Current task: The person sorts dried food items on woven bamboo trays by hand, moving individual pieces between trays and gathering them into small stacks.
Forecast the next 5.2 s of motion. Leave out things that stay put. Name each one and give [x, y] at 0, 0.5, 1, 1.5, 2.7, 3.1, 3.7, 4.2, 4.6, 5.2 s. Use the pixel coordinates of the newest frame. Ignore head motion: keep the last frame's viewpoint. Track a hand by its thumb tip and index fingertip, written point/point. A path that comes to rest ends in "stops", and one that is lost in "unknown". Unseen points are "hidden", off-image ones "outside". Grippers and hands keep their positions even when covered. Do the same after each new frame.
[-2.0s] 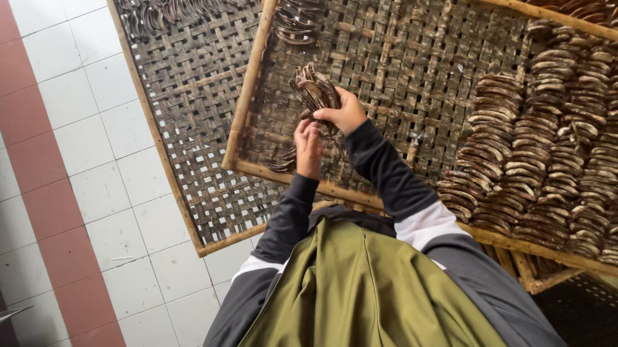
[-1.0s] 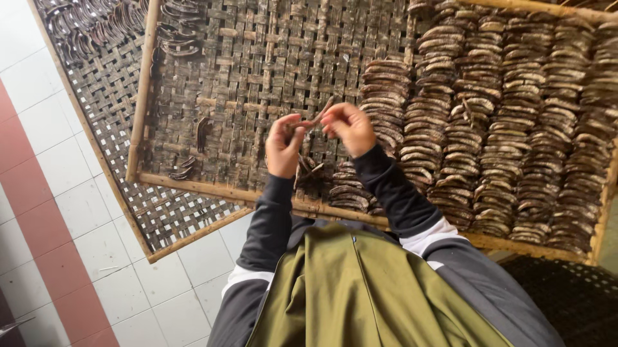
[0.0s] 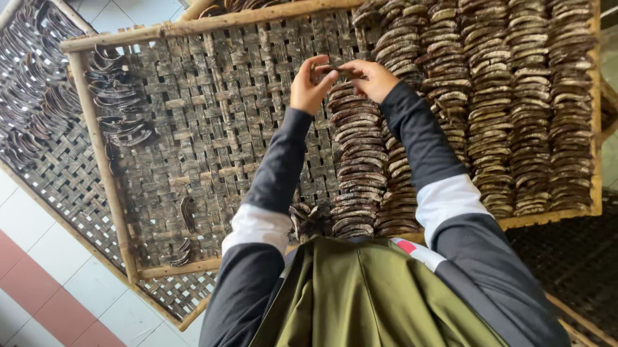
bunch of dried banana slices: [304, 218] [304, 218] [304, 218] [304, 218] [304, 218] [262, 176] [273, 173] [259, 154] [282, 144] [283, 150]
brown dried banana slice: [337, 70] [346, 69] [349, 76] [349, 76] hidden hidden hidden hidden hidden hidden
brown dried banana slice: hidden hidden hidden hidden hidden hidden hidden hidden [288, 139] [354, 72]
left hand: [332, 71]/[323, 56] [334, 72]/[333, 64] [328, 52]/[327, 47] [339, 71]/[337, 59] [292, 84]/[292, 72] [258, 182]/[232, 168] [263, 189]/[241, 166] [256, 177]/[257, 153] [288, 147]/[289, 138] [291, 149]/[283, 141]
right hand: [356, 77]/[345, 66] [364, 66]/[356, 65] [354, 66]/[358, 58] [364, 65]/[362, 59] [343, 103]/[341, 95] [265, 193]/[271, 175] [290, 152]/[286, 149] [290, 154]/[287, 139] [298, 151]/[286, 135] [356, 72]/[355, 67]

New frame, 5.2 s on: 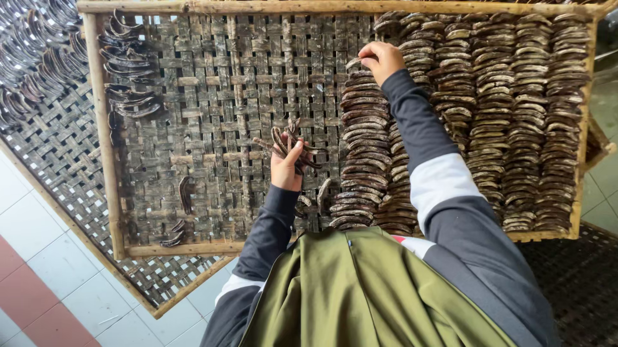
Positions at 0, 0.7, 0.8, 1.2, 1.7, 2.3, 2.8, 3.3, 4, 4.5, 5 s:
bunch of dried banana slices: [287, 145] [286, 121] [284, 120] [265, 129] [248, 111] [243, 122] [233, 132] [245, 125] [261, 134] [249, 125] [274, 134]
brown dried banana slice: hidden hidden [317, 134] [336, 51] [336, 58] [340, 51] hidden hidden hidden hidden hidden
brown dried banana slice: hidden hidden hidden hidden hidden [308, 89] [338, 50] [334, 52] hidden hidden hidden
left hand: [299, 145]/[290, 136] [304, 134]/[291, 122] [303, 131]/[291, 119] [281, 138]/[277, 129] [282, 137]/[277, 125] [280, 140]/[270, 131] [273, 147]/[264, 139] [283, 141]/[275, 133] [285, 143]/[287, 133] [292, 138]/[288, 133] [288, 137]/[284, 132]
right hand: [362, 61]/[361, 56] [335, 105]/[339, 93] [322, 135]/[318, 121] [342, 51]/[339, 45] [345, 56]/[340, 52] [307, 90]/[303, 90] [345, 47]/[342, 43] [330, 52]/[331, 47] [349, 34]/[343, 31] [308, 87]/[309, 81] [334, 48]/[331, 46]

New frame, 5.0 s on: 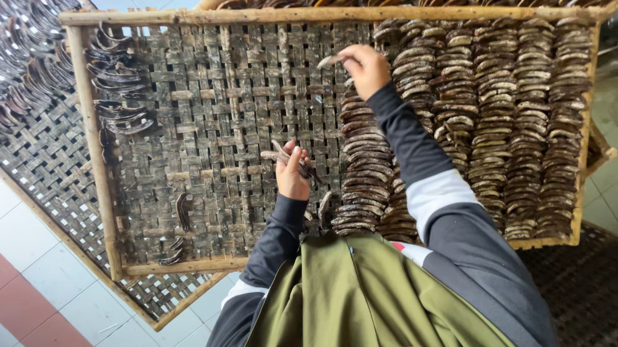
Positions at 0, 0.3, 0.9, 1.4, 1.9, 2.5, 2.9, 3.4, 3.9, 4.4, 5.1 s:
bunch of dried banana slices: [292, 160] [287, 159] [284, 151] [275, 152] [257, 169] [261, 168] [275, 158] [264, 202] [259, 208] [254, 209] [266, 156]
brown dried banana slice: [335, 60] [359, 49] [369, 49] [369, 49] [369, 49] hidden hidden hidden hidden hidden hidden
brown dried banana slice: hidden hidden [304, 143] [300, 138] [343, 46] [342, 54] [331, 77] [331, 77] [331, 77] [331, 77] hidden
mottled dried banana slice: [431, 137] [431, 137] [431, 137] [431, 137] [431, 137] [431, 137] [431, 137] [431, 137] [429, 146] [388, 52] hidden
left hand: [295, 149]/[291, 143] [292, 149]/[287, 142] [285, 142]/[281, 133] [278, 145]/[273, 137] [260, 162]/[253, 156] [266, 162]/[260, 156] [272, 158]/[276, 147] [260, 199]/[257, 194] [259, 201]/[252, 194] [254, 202]/[247, 196] [275, 165]/[271, 151]
right hand: [344, 63]/[341, 60] [369, 48]/[370, 44] [312, 144]/[309, 129] [310, 144]/[310, 139] [356, 46]/[353, 39] [363, 56]/[363, 54] [341, 74]/[341, 73] [303, 182]/[303, 170] [426, 143]/[434, 138] [365, 58]/[370, 55] [312, 144]/[313, 132]

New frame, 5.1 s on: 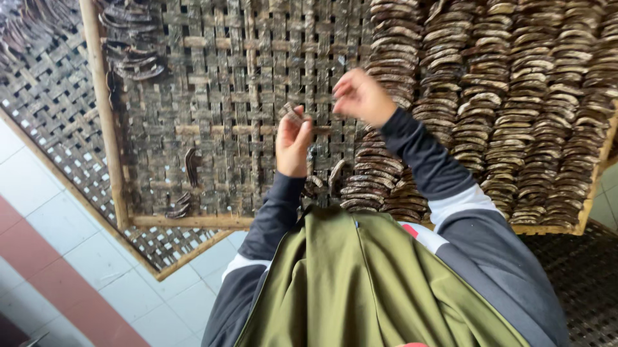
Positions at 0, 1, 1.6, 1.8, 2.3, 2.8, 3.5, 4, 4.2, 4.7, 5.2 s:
bunch of dried banana slices: [294, 116] [266, 141] [281, 123] hidden hidden hidden hidden hidden hidden hidden hidden
brown dried banana slice: hidden hidden [283, 123] [310, 109] [342, 4] hidden hidden hidden hidden hidden hidden
curved pale dried banana slice: [336, 175] [336, 175] [336, 175] [336, 175] [336, 175] [336, 175] [301, 156] [262, 193] stops
curved dark dried banana slice: [295, 179] [295, 179] [295, 179] [295, 179] [295, 179] [295, 179] [241, 149] [204, 178] [205, 169] [273, 171] [282, 169]
left hand: [303, 124]/[298, 110] [272, 135]/[267, 128] [281, 122]/[278, 113] [300, 110]/[296, 106] [281, 130]/[272, 121] [266, 156]/[254, 144] [247, 153]/[241, 144] [188, 159]/[188, 148] [204, 160]/[199, 143] [263, 184]/[260, 164] [264, 187]/[258, 171]
right hand: [342, 102]/[343, 89] outside [378, 7]/[381, 5] [374, 14]/[380, 13] outside [372, 28]/[374, 25] [310, 161]/[315, 154] [274, 192]/[275, 189] [275, 189]/[275, 186] [279, 187]/[284, 180] [293, 172]/[294, 169]

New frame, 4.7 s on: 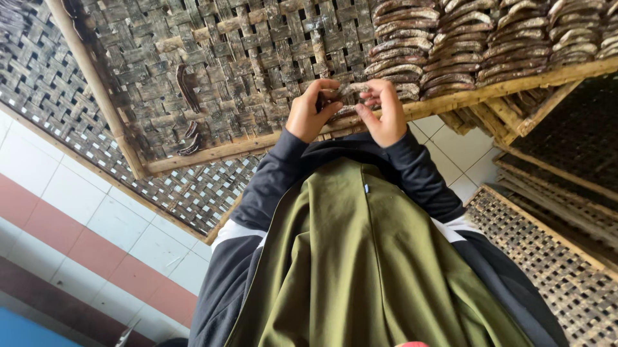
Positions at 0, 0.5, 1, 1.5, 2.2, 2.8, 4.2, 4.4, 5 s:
curved dark dried banana slice: [346, 91] [349, 92] [339, 103] [339, 103] [339, 103] [339, 103] hidden hidden hidden
curved dark dried banana slice: hidden hidden hidden [330, 80] [331, 100] [334, 107] stops
small bunch of dark banana slices: [190, 139] [190, 139] [190, 139] [190, 139] [190, 139] hidden [309, 94] [307, 92] [341, 82]
long dark dried banana slice: [186, 88] [186, 88] [186, 88] [186, 88] [186, 88] [182, 67] hidden hidden hidden
left hand: [339, 106]/[334, 83] [335, 113]/[327, 95] [312, 88]/[304, 81] [306, 81]/[301, 69] [164, 111]/[148, 102] [189, 74]/[175, 66] [316, 100]/[313, 86] [309, 92]/[306, 72] [330, 84]/[335, 75]
right hand: [358, 106]/[364, 95] [370, 87]/[370, 83] [363, 95]/[362, 91] [346, 93]/[345, 80] [347, 94]/[343, 81] [348, 97]/[347, 84] [344, 94]/[342, 89] [337, 99]/[338, 82] [367, 74]/[364, 70]

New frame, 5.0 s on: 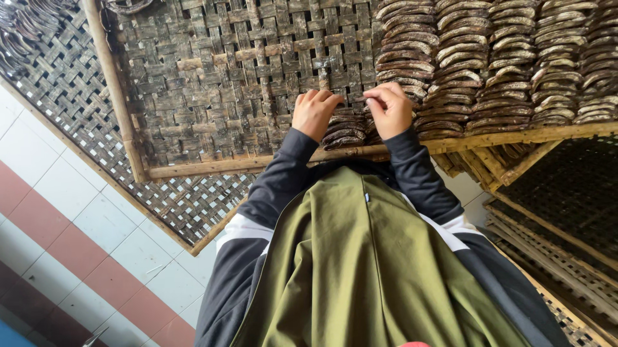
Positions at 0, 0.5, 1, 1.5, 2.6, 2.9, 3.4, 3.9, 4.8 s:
small bunch of dark banana slices: [344, 104] [340, 100] [336, 90] [329, 104] [337, 127] [337, 127] [337, 127] [337, 127] hidden
small blackish dried banana slice: hidden hidden hidden hidden hidden hidden [136, 46] [200, 79] [328, 145]
left hand: [335, 105]/[340, 97] [325, 105]/[331, 95] [333, 98]/[334, 86] [317, 107]/[316, 97] [292, 81]/[289, 69] [161, 47]/[141, 20] [140, 50]/[117, 30] [138, 72]/[120, 59] [328, 149]/[324, 138]
right hand: [370, 98]/[367, 94] [358, 102]/[352, 94] [343, 99]/[345, 88] [347, 105]/[344, 98] [358, 114]/[358, 107] [373, 117]/[375, 105] [378, 119]/[380, 108] [385, 117]/[386, 106] [337, 152]/[334, 142]

